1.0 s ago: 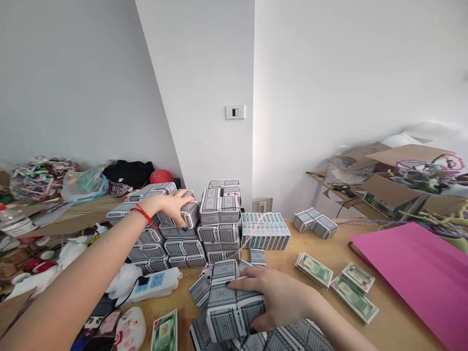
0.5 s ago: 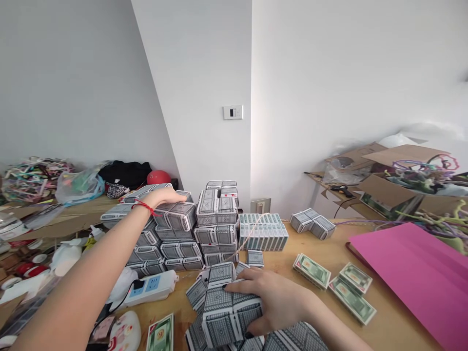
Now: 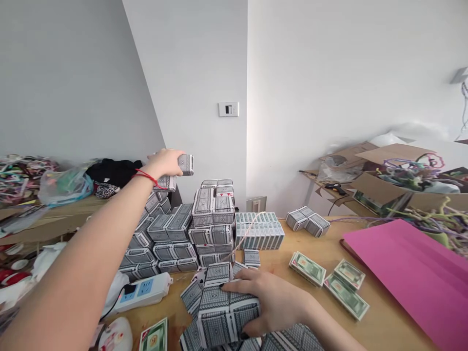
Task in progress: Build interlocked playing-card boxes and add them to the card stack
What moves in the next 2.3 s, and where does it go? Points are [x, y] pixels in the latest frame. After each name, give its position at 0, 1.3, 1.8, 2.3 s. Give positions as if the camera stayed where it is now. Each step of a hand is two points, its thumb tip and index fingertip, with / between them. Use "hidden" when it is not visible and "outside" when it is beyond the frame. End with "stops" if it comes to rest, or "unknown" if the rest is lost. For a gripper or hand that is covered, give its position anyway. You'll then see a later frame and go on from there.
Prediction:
interlocked playing-card box: [174, 169] hidden [180, 203] [180, 203]
interlocked playing-card box: [225, 305] [226, 300] [224, 304] [208, 286]
right hand: [254, 335]/[222, 289] [251, 333]/[222, 285] [250, 345]/[222, 290] [229, 331]/[215, 283]

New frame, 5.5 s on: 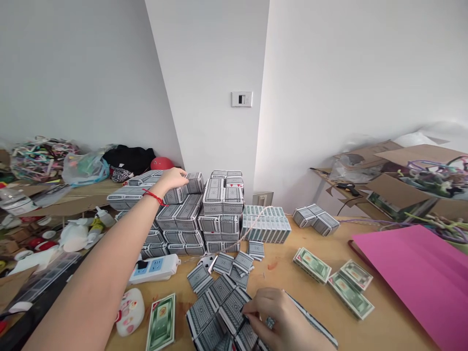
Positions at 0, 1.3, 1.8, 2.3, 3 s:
interlocked playing-card box: [183, 186] [176, 200] stops
left hand: [186, 183]/[189, 178] [186, 187]/[175, 184] [180, 216]/[189, 188] [182, 216]/[187, 189] [184, 213]/[185, 187]
right hand: [249, 313]/[244, 323] [244, 319]/[237, 327] [243, 324]/[231, 307] outside/[226, 305] outside/[228, 301]

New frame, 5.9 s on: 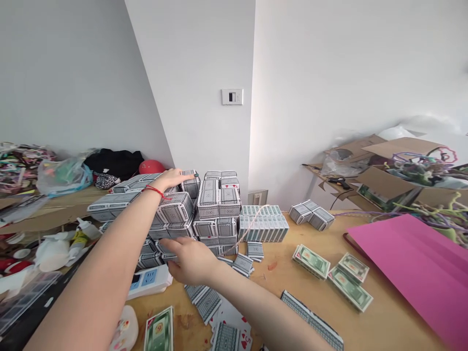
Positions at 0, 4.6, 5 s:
interlocked playing-card box: [173, 209] [173, 209] [160, 214]
left hand: [192, 175]/[184, 177] [177, 179]/[179, 177] [179, 222]/[161, 199]
right hand: [172, 266]/[160, 247] [205, 303]/[191, 307] [211, 211]/[200, 213]

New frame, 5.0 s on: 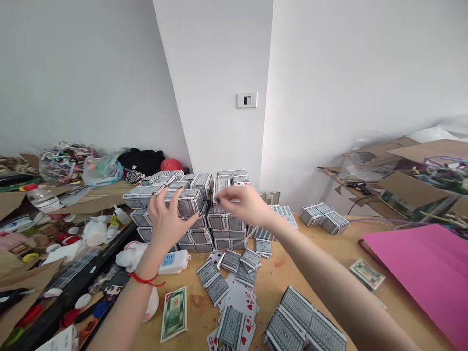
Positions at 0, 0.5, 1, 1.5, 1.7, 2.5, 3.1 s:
interlocked playing-card box: [303, 328] [303, 328] [303, 328] [303, 328] [303, 328] [296, 324] [270, 317]
left hand: [195, 212]/[181, 191] [198, 208]/[188, 196] [199, 209]/[190, 200] [199, 212]/[183, 198] [192, 216]/[173, 204] outside/[269, 305] [257, 299]/[254, 280]
right hand: [223, 202]/[213, 203] [196, 171]/[202, 169] [201, 179]/[202, 178] [200, 180]/[202, 178] [200, 170]/[203, 166] outside/[307, 301] [286, 326]/[287, 286]

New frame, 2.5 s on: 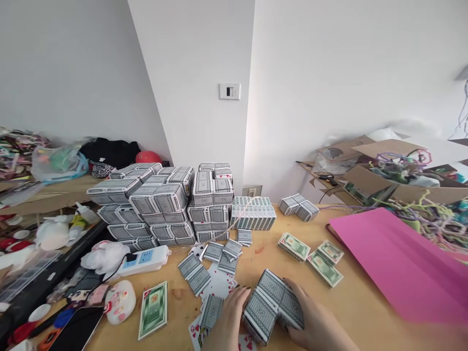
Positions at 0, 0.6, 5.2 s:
interlocked playing-card box: [272, 304] [248, 301] [169, 166]
left hand: outside/[249, 291] [237, 286]/[235, 269] [131, 180]/[126, 180]
right hand: [296, 327]/[283, 283] [263, 308]/[265, 271] [178, 171]/[193, 160]

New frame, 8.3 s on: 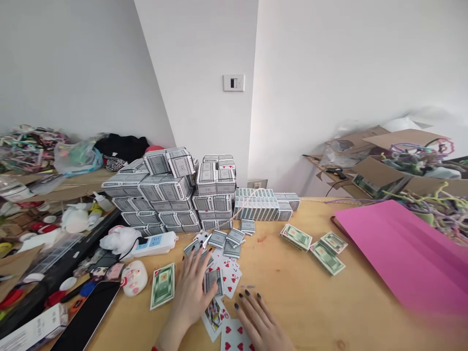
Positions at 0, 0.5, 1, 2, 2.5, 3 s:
folded blue-backed playing card: [213, 282] [228, 288] [246, 284] [240, 262] [218, 245] [212, 259]
red hearts playing card: [235, 336] [254, 293] [260, 291] [248, 273] [242, 266] [251, 257]
queen playing card: [215, 317] [232, 318] [244, 306] [247, 298] stops
left hand: [213, 281]/[213, 256] [242, 329]/[243, 291] [237, 304]/[243, 292] [240, 268]/[239, 251] [220, 259]/[228, 248] [236, 261]/[239, 255]
right hand: [244, 341]/[234, 315] [273, 289]/[266, 274] [286, 283]/[285, 297] [250, 252]/[244, 248] [241, 278]/[242, 250] [252, 255]/[254, 254]

